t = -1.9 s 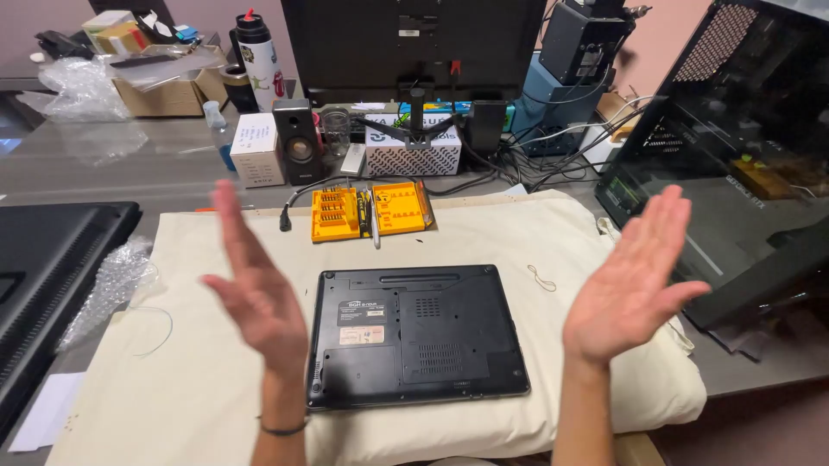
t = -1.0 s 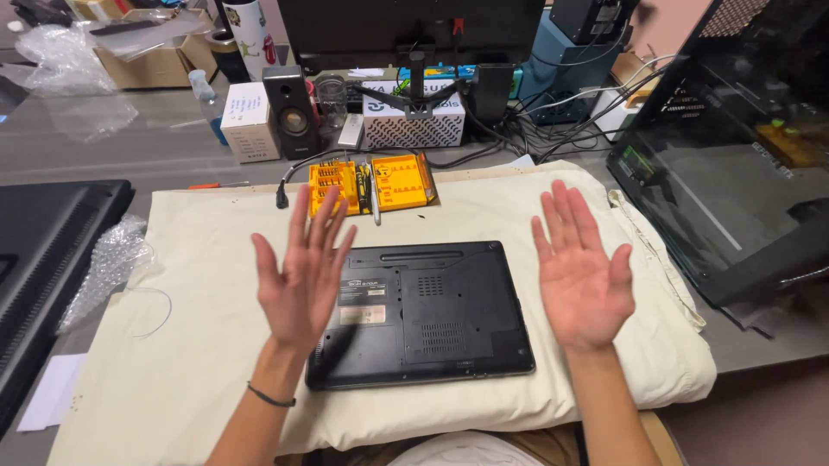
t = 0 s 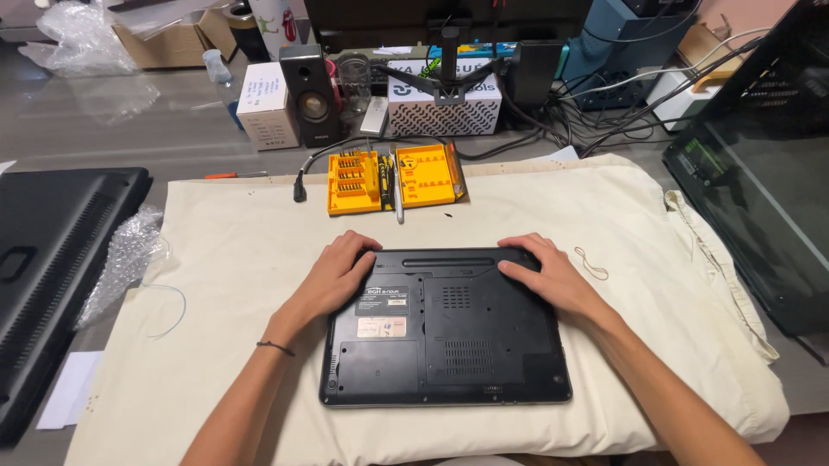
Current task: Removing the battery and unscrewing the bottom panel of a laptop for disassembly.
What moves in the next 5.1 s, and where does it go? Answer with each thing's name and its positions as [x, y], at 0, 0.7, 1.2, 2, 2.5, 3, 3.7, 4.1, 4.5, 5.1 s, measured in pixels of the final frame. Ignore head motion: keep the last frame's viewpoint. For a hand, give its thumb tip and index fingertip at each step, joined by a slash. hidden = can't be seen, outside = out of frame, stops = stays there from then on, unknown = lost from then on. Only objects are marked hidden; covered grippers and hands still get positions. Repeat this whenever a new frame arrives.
black laptop: [443, 324] [442, 329] [440, 325] [441, 326] [442, 326] [441, 325] [438, 326] [428, 336] [462, 297] [464, 310]
left hand: [375, 254]/[381, 249] [393, 261]/[383, 254] [402, 261]/[389, 250] [401, 261]/[389, 253] [381, 267]/[382, 237] [387, 266]/[377, 235] [347, 244]/[343, 273] [319, 221]/[349, 270] [339, 228]/[373, 190] [531, 229]/[540, 190]
right hand: [498, 267]/[498, 245] [464, 272]/[483, 255] [463, 268]/[484, 249] [462, 268]/[485, 253] [497, 226]/[483, 232] [525, 202]/[492, 220] [435, 412]/[442, 341] [433, 429]/[452, 364] [553, 403]/[576, 369] [494, 380]/[489, 354]

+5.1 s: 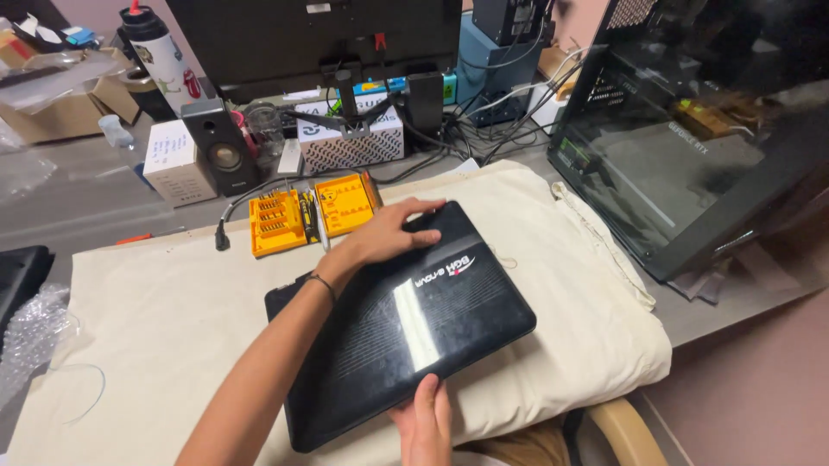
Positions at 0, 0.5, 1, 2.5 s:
black laptop: [399, 321] [377, 316] [384, 318] [395, 317]
left hand: [438, 235]/[443, 200] [450, 255]/[450, 235] [424, 279]/[421, 267] [339, 389]/[312, 338]
right hand: [433, 377]/[430, 357] [396, 375]/[378, 399] [409, 367]/[383, 396] [480, 369]/[488, 316]

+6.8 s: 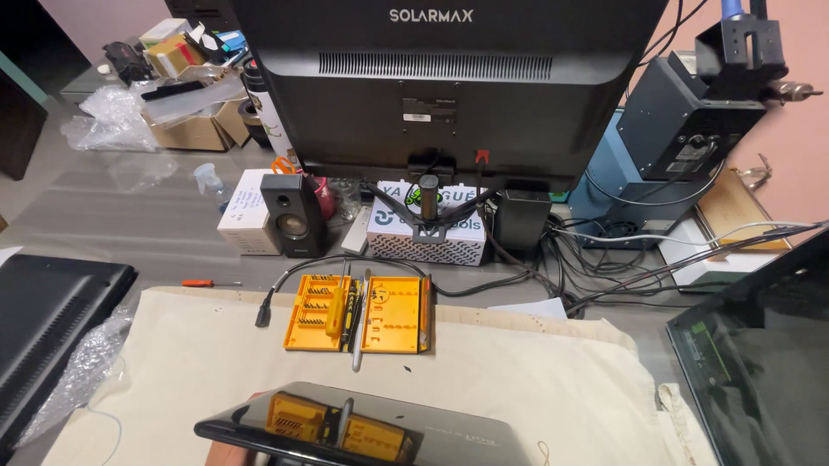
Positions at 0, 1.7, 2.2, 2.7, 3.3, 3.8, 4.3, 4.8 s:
black laptop: hidden [366, 434] [366, 434] [366, 434] outside outside [373, 448] [378, 433]

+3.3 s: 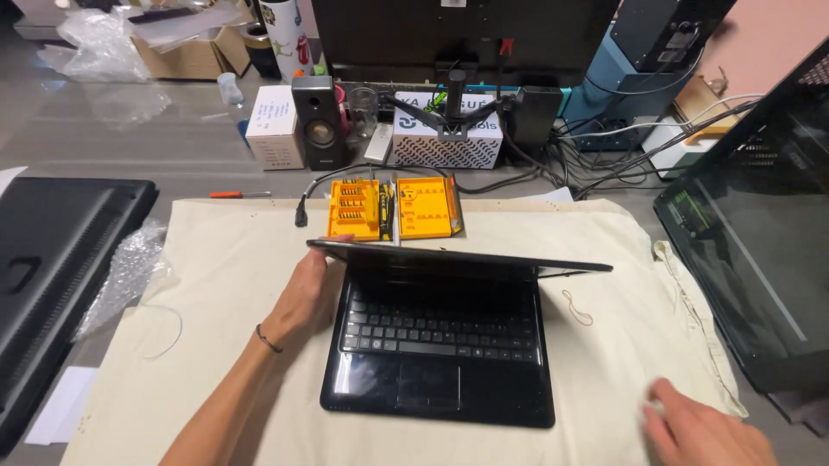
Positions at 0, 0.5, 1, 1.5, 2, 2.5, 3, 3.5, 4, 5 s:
black laptop: [440, 326] [444, 303] [441, 280] [441, 271] [444, 268] [446, 276] [446, 277] [451, 269] [446, 273] [445, 273]
left hand: [325, 246]/[359, 230] [340, 236]/[363, 244] [337, 217]/[335, 257] [338, 206]/[354, 247] [344, 221]/[359, 253] [343, 229]/[342, 247] [340, 235]/[350, 246] [343, 231]/[334, 212] [338, 224]/[345, 218] [331, 217]/[359, 211]
right hand: [646, 402]/[660, 409] [537, 337]/[539, 308] [532, 346]/[537, 314] [541, 343]/[544, 314] [532, 327]/[536, 299] [569, 309]/[551, 292] [606, 305]/[555, 294] [596, 311]/[563, 294] [542, 353]/[560, 294] [553, 391]/[555, 311]

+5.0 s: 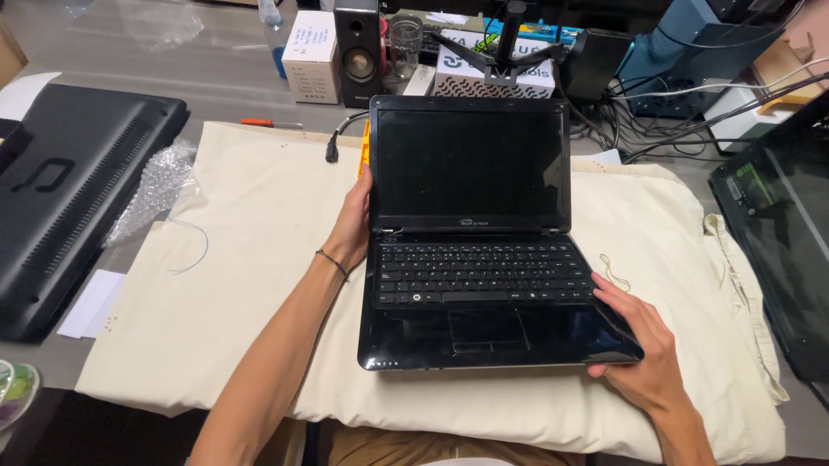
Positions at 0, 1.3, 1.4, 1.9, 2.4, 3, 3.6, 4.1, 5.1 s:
black laptop: [477, 241] [502, 299] [495, 304] [488, 318] [493, 320] [501, 298] [485, 275] stops
left hand: [368, 165]/[395, 164] [392, 256]/[406, 245] [392, 267]/[383, 260] [382, 267]/[355, 288] [354, 362]/[364, 346] [365, 312]/[340, 346] [373, 272]/[361, 326] [373, 281]/[353, 326] [373, 285]/[342, 326]
right hand: [583, 373]/[595, 292] [731, 393]/[689, 347] [711, 393]/[680, 348] [713, 401]/[664, 340] [656, 373]/[614, 373] [646, 328]/[621, 372] [606, 291]/[597, 340] [595, 293]/[603, 341] [583, 300]/[604, 308]

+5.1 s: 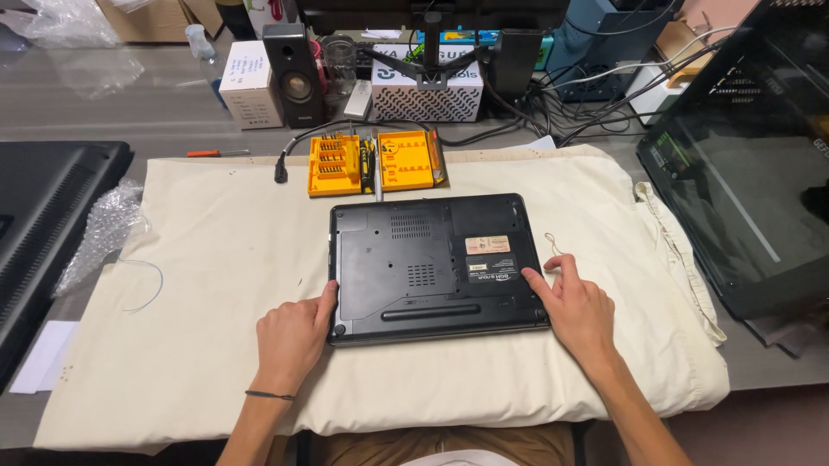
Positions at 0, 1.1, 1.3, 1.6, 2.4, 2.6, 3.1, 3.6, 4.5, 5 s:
left hand: [331, 290]/[305, 334] [390, 340]/[382, 304] [404, 340]/[398, 303] [406, 340]/[404, 304] [423, 334]/[418, 308] [417, 339]/[416, 307] [410, 341]/[405, 304] [410, 340]/[408, 309] [419, 341]/[406, 305] [425, 335]/[409, 305]
right hand: [529, 274]/[551, 279] [500, 336]/[505, 301] [499, 336]/[502, 303] [499, 335]/[498, 306] [494, 333]/[497, 309] [494, 335]/[498, 308] [496, 335]/[496, 306] [496, 334]/[496, 308] [495, 335]/[502, 304] [459, 338]/[475, 300]

